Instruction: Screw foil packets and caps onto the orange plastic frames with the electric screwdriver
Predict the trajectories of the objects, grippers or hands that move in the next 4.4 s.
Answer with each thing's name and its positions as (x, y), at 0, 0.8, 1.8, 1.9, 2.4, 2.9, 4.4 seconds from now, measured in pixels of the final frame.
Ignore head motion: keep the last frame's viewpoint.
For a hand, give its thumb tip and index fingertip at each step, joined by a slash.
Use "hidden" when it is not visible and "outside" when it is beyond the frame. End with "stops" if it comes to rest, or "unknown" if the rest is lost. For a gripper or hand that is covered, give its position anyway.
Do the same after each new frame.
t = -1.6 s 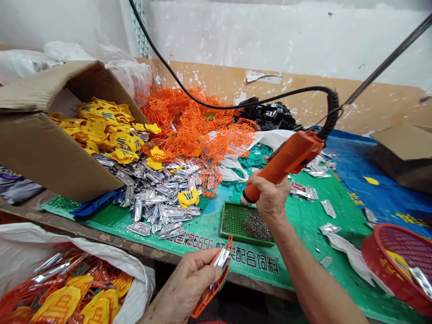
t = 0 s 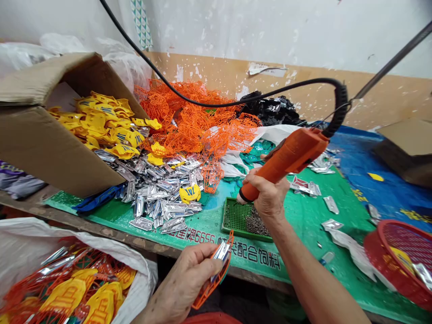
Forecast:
orange electric screwdriver: (285, 161) (276, 163) (319, 157) (342, 163) (335, 204) (333, 205) (277, 164)
orange plastic frame with silver and teal parts: (216, 271) (216, 271) (215, 268) (215, 269) (215, 270) (215, 270) (211, 261)
left hand: (229, 259)/(233, 265) (229, 260)/(230, 268) (229, 258)/(234, 260) (229, 259)/(233, 260) (230, 260)/(238, 256) (230, 262)/(237, 258) (220, 256)/(222, 249)
right hand: (249, 174)/(252, 175) (241, 177)/(244, 178) (263, 175)/(268, 171) (279, 183)/(287, 167) (279, 220)/(294, 189) (267, 227)/(284, 176) (240, 178)/(244, 177)

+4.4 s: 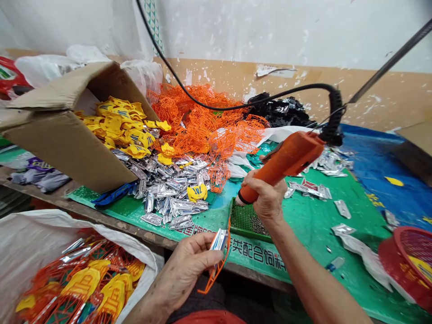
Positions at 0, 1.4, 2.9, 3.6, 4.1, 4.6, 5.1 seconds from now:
orange electric screwdriver: (283, 165) (340, 164) (308, 198) (311, 194) (358, 195) (370, 120) outside
orange plastic frame with silver and teal parts: (217, 257) (219, 233) (217, 234) (219, 238) (220, 232) (198, 240) (185, 230)
left hand: (226, 253)/(228, 246) (220, 233)/(225, 222) (218, 237)/(224, 231) (221, 242)/(225, 247) (217, 239)/(222, 227) (192, 236)/(193, 228) (178, 238)/(176, 220)
right hand: (247, 178)/(250, 177) (287, 180)/(295, 170) (260, 213)/(274, 179) (245, 213)/(261, 175) (269, 209)/(282, 176) (240, 190)/(252, 170) (205, 203)/(205, 206)

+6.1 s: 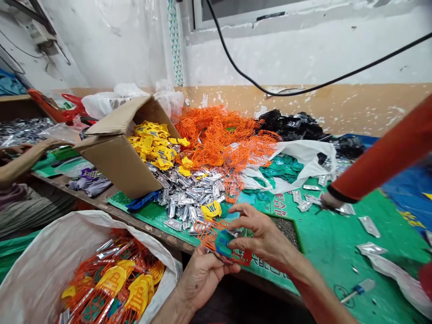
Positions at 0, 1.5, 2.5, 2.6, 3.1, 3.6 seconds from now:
orange plastic frame with silver and teal parts: (223, 243) (237, 251) (246, 255) (248, 256) (255, 273) (254, 269)
silver foil piece: hidden (239, 253) (254, 274) (256, 277) (255, 301) (255, 295)
left hand: (229, 264)/(229, 246) (239, 257)/(246, 261) (252, 278)/(256, 265) (252, 283)/(258, 272) (251, 304)/(263, 293) (254, 300)/(258, 291)
right hand: (229, 243)/(227, 237) (243, 258)/(239, 234) (265, 280)/(263, 275) (265, 283)/(263, 279) (272, 308)/(270, 306) (271, 301)/(264, 290)

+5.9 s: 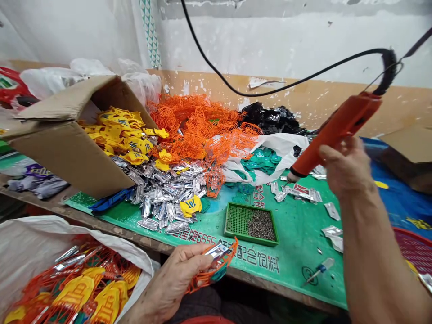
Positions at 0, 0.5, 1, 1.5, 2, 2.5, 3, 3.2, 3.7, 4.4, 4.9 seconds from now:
orange electric screwdriver: (334, 135) (288, 154) (267, 170) (266, 171) (269, 171) (306, 189) (299, 202) (296, 200) (307, 202) (315, 205) (312, 205)
orange plastic frame with silver and teal parts: (215, 266) (219, 262) (218, 268) (219, 267) (218, 265) (219, 264) (219, 267) (219, 267) (220, 281) (227, 293) (230, 302)
silver foil piece: (217, 252) (221, 249) (221, 253) (221, 251) (219, 250) (221, 251) (221, 253) (221, 253) (225, 264) (232, 275) (230, 276)
left hand: (220, 257)/(230, 254) (225, 254)/(234, 255) (223, 257)/(230, 251) (222, 254)/(231, 251) (221, 255)/(226, 250) (227, 257)/(235, 257) (228, 261)/(236, 262) (228, 260)/(237, 262) (229, 266)/(237, 268) (232, 285)/(238, 260) (238, 279)/(246, 267)
right hand: (322, 138)/(313, 136) (255, 172)/(260, 168) (242, 181)/(249, 174) (241, 184)/(244, 186) (243, 184)/(246, 185) (270, 199)/(282, 169) (254, 218)/(269, 172) (250, 220)/(265, 175) (262, 218)/(277, 174) (263, 224)/(277, 179) (264, 228)/(276, 175)

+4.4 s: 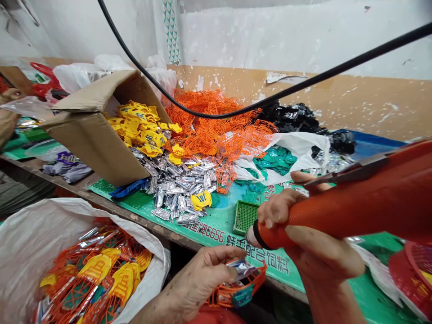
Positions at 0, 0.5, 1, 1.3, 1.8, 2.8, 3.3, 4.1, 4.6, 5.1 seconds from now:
orange electric screwdriver: (351, 203) (348, 204) (342, 214) (341, 217) (342, 218) (338, 215) (348, 215) (374, 247) (385, 241) (364, 233)
orange plastic frame with silver and teal parts: (236, 285) (239, 295) (241, 288) (245, 282) (244, 281) (243, 280) (236, 282) (240, 260) stops
silver foil piece: (242, 269) (240, 270) (238, 268) (239, 269) (240, 270) (235, 268) (233, 265) (239, 273) (239, 274) (237, 271)
left hand: (242, 278)/(248, 256) (248, 274)/(257, 263) (248, 273)/(266, 259) (239, 273)/(264, 278) (237, 275)/(269, 269) (242, 271)/(262, 272) (240, 270)/(244, 253) (242, 278)/(250, 282) (239, 278)/(250, 281) (234, 280)/(248, 278)
right hand: (282, 221)/(300, 176) (284, 225)/(299, 172) (296, 231)/(301, 180) (305, 235)/(307, 181) (305, 235)/(307, 182) (312, 231)/(313, 181) (324, 229)/(320, 178) (385, 268)/(347, 190) (369, 270)/(352, 221) (345, 254)/(329, 207)

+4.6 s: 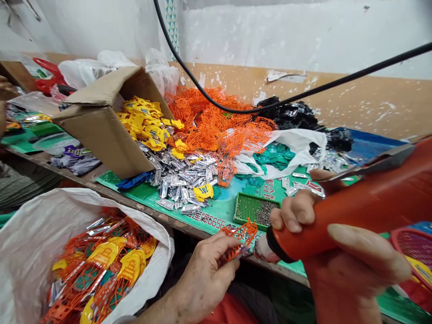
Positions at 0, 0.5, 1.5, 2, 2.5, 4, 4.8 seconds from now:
orange electric screwdriver: (358, 205) (343, 202) (353, 192) (354, 193) (354, 199) (350, 207) (334, 208)
orange plastic frame with silver and teal parts: (240, 241) (238, 241) (241, 237) (242, 241) (237, 265) (242, 243) (241, 243)
silver foil piece: (239, 254) (237, 252) (238, 243) (241, 237) (236, 250) (241, 241) (241, 240)
left hand: (239, 257)/(249, 259) (235, 260)/(247, 257) (242, 249)/(253, 245) (243, 247)/(253, 249) (245, 247)/(243, 244) (252, 250)/(245, 246) (249, 248)/(244, 245)
right hand: (344, 228)/(334, 193) (327, 219)/(317, 185) (317, 206)/(316, 186) (316, 209)/(318, 183) (323, 210)/(322, 171) (315, 212)/(326, 174) (290, 215)/(307, 176)

